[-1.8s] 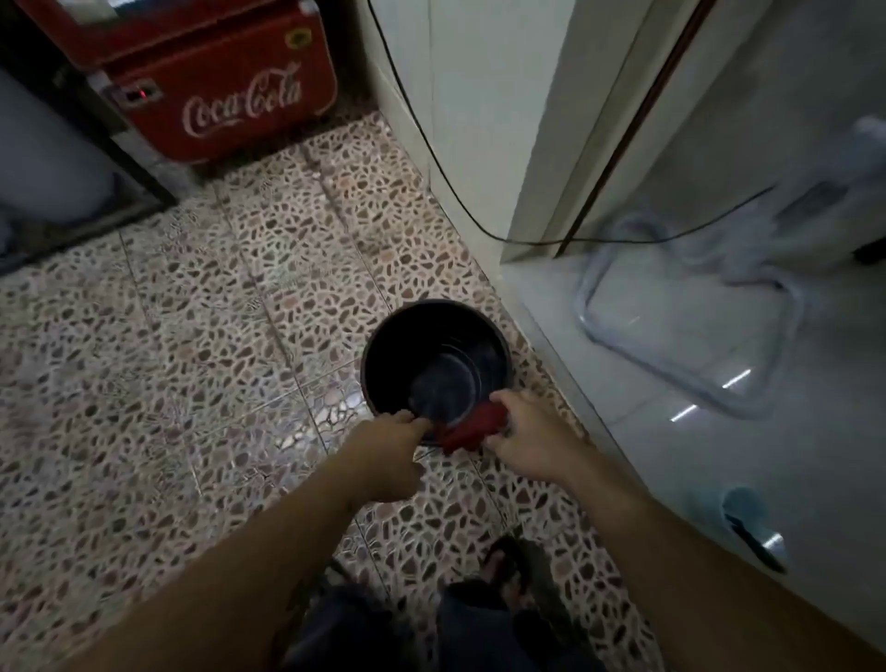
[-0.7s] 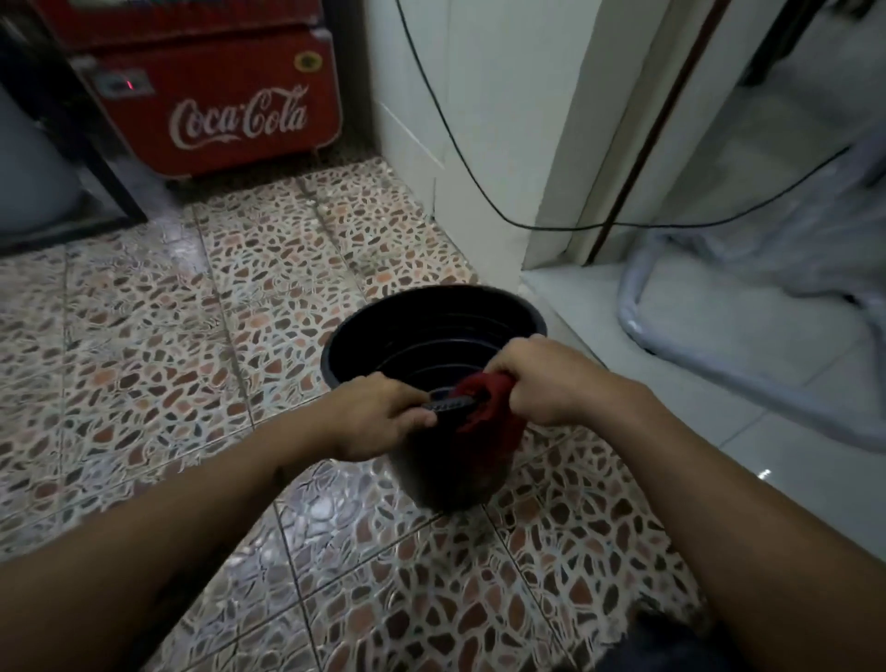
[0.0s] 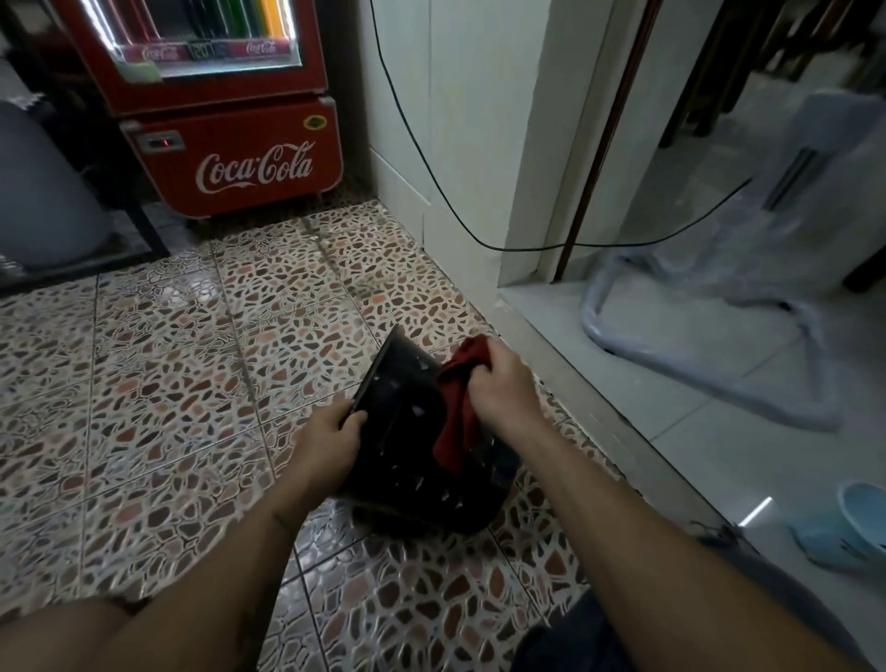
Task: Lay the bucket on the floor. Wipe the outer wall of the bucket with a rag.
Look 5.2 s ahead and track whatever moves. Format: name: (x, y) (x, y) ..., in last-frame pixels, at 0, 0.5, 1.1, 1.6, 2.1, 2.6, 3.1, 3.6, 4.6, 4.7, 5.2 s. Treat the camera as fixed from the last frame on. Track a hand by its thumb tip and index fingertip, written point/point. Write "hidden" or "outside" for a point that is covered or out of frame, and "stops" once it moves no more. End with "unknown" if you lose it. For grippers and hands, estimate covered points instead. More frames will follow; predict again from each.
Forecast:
black plastic bucket: (426, 441) (415, 456) (423, 459) (431, 466) (429, 480) (422, 470) (418, 465) (416, 464) (428, 465) stops
red rag: (458, 398) (405, 413) (405, 401) (437, 390) (414, 414) (482, 412) (442, 421) (427, 415) (421, 407) (423, 398) (425, 408)
left hand: (361, 411)/(377, 415) (361, 411)/(368, 378) (354, 409)/(365, 372) (372, 412)/(381, 373) (361, 392)/(354, 372) (368, 418)/(360, 380) (356, 406)/(351, 370) (353, 402)/(354, 369) (353, 386)/(348, 368) (353, 390)/(346, 370) (356, 393)/(360, 373)
right hand: (481, 367)/(461, 356) (393, 454)/(403, 421) (407, 413)/(408, 428) (445, 390)/(437, 396) (425, 425)/(410, 402) (474, 411)/(479, 396) (447, 437)/(429, 402) (416, 433)/(395, 402) (399, 412)/(397, 385) (401, 396)/(400, 380) (409, 415)/(402, 387)

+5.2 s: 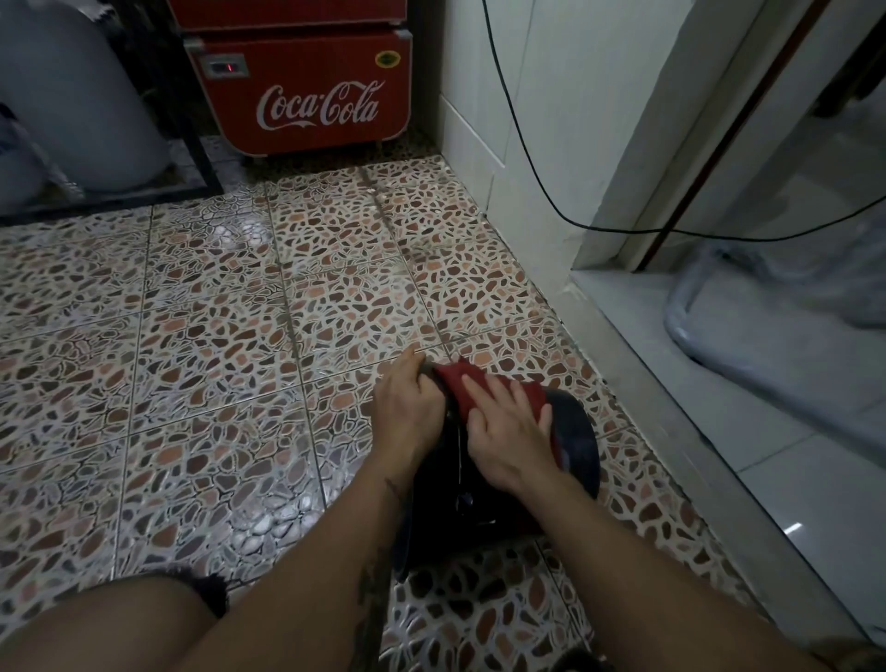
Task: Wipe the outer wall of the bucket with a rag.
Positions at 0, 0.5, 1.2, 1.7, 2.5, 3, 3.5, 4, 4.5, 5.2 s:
black plastic bucket: (487, 464) (486, 457) (486, 457) (477, 442) (473, 437) (482, 433) (490, 470) (481, 456) (475, 461) (499, 460)
red rag: (491, 402) (476, 407) (548, 434) (478, 414) (522, 421) (515, 412) (482, 420) (512, 432) (536, 446) (517, 438)
left hand: (418, 375)/(423, 352) (410, 370)/(400, 342) (432, 380)/(425, 354) (414, 377)/(415, 350) (404, 357)/(412, 324) (421, 386)/(410, 339) (414, 382)/(424, 363) (415, 386)/(408, 348) (414, 368)/(414, 344) (449, 372)/(467, 344)
right hand: (474, 408)/(466, 373) (485, 438)/(461, 397) (525, 410)/(529, 376) (466, 431)/(447, 386) (505, 410)/(518, 373) (497, 387)/(507, 356) (484, 428)/(483, 385) (487, 405)/(487, 371) (500, 414)/(507, 380) (505, 384)/(504, 362)

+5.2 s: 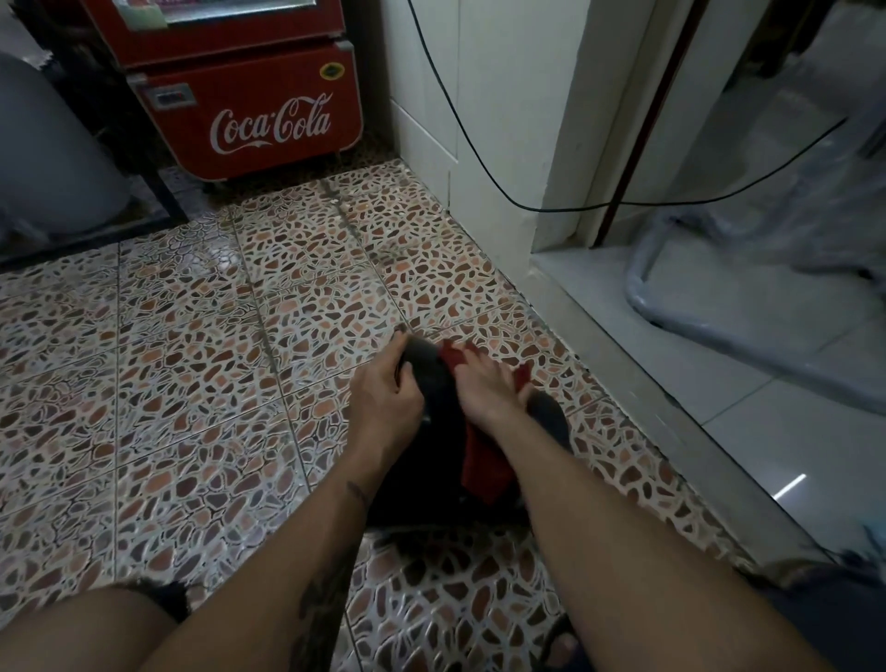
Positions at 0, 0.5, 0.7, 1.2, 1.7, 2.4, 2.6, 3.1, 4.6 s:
black plastic bucket: (461, 439) (448, 453) (449, 454) (445, 453) (446, 458) (450, 451) (446, 445) (440, 453) (453, 461)
red rag: (485, 418) (493, 432) (515, 435) (503, 432) (481, 414) (430, 420) (474, 417) (471, 418) (431, 411)
left hand: (405, 362)/(419, 334) (367, 371)/(361, 350) (366, 372)/(358, 353) (365, 369)/(364, 361) (357, 375)/(364, 365) (363, 371)/(364, 366) (362, 358)/(370, 347) (363, 375)/(368, 356) (371, 379)/(377, 360)
right hand: (465, 368)/(466, 349) (489, 428)/(501, 387) (518, 423)/(539, 391) (483, 428)/(496, 387) (456, 374)/(456, 373) (409, 411)/(406, 381) (464, 436)/(460, 394) (445, 396)/(443, 365) (409, 431)/(395, 385)

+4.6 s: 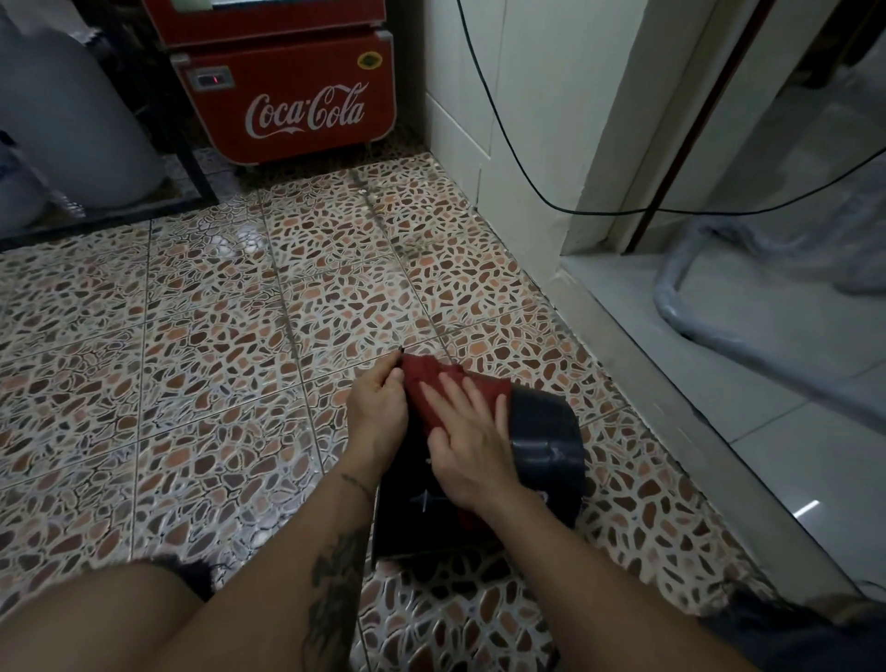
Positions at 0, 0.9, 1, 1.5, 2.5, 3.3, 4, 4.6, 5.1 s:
red rag: (457, 409) (522, 446) (528, 450) (474, 430) (498, 431) (489, 439) (478, 433) (492, 443) (504, 425)
left hand: (398, 371)/(404, 353) (394, 358)/(397, 346) (397, 359)/(400, 347) (394, 362)/(400, 350) (403, 367)/(402, 348) (410, 381)/(423, 365) (405, 368)/(410, 352) (403, 364)/(414, 365) (409, 386)/(406, 350)
right hand: (435, 427)/(422, 379) (517, 423)/(517, 387) (540, 404)/(539, 382) (449, 417)/(460, 375) (494, 391)/(501, 363) (461, 420)/(450, 378) (459, 461)/(453, 403) (472, 432)/(474, 388) (467, 410)/(467, 371)

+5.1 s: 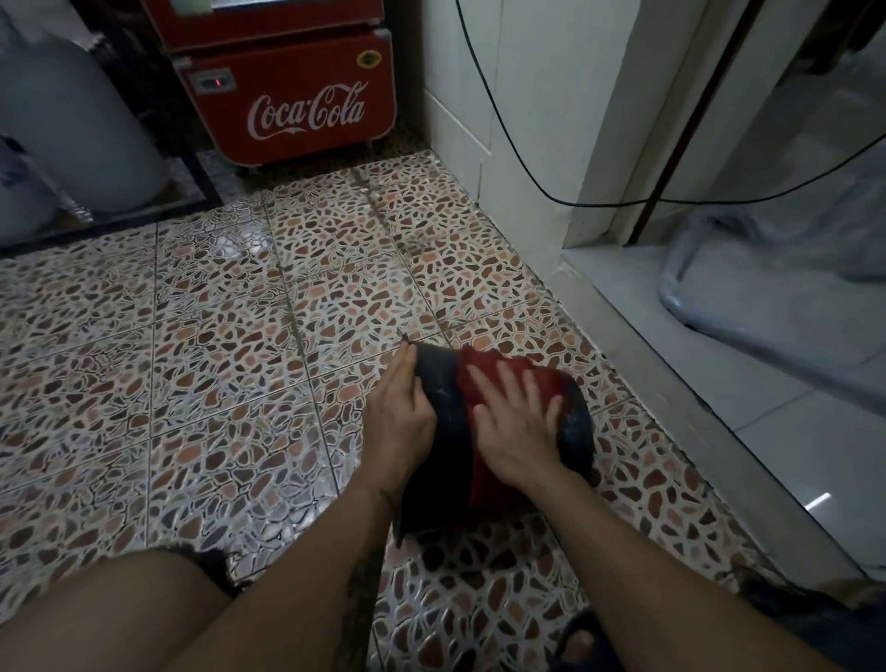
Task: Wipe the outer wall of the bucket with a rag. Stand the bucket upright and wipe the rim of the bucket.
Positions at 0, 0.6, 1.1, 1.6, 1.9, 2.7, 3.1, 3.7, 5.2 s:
black plastic bucket: (485, 436) (488, 447) (487, 447) (489, 451) (483, 450) (486, 445) (481, 443) (484, 432) (427, 366)
red rag: (508, 416) (470, 417) (485, 420) (506, 429) (548, 449) (535, 443) (525, 425) (531, 423) (461, 379)
left hand: (414, 378)/(411, 343) (409, 372)/(410, 346) (414, 379)/(414, 347) (421, 385)/(414, 350) (421, 380)/(417, 348) (413, 357)/(420, 332) (428, 381)/(417, 344) (421, 377)/(410, 344) (464, 447)/(447, 405)
right hand: (471, 401)/(470, 363) (437, 387)/(445, 353) (462, 393)/(468, 363) (472, 409)/(476, 374) (537, 426)/(546, 393) (542, 407)/(547, 384) (519, 381)/(515, 369) (512, 418)/(507, 384) (483, 413)/(465, 373)

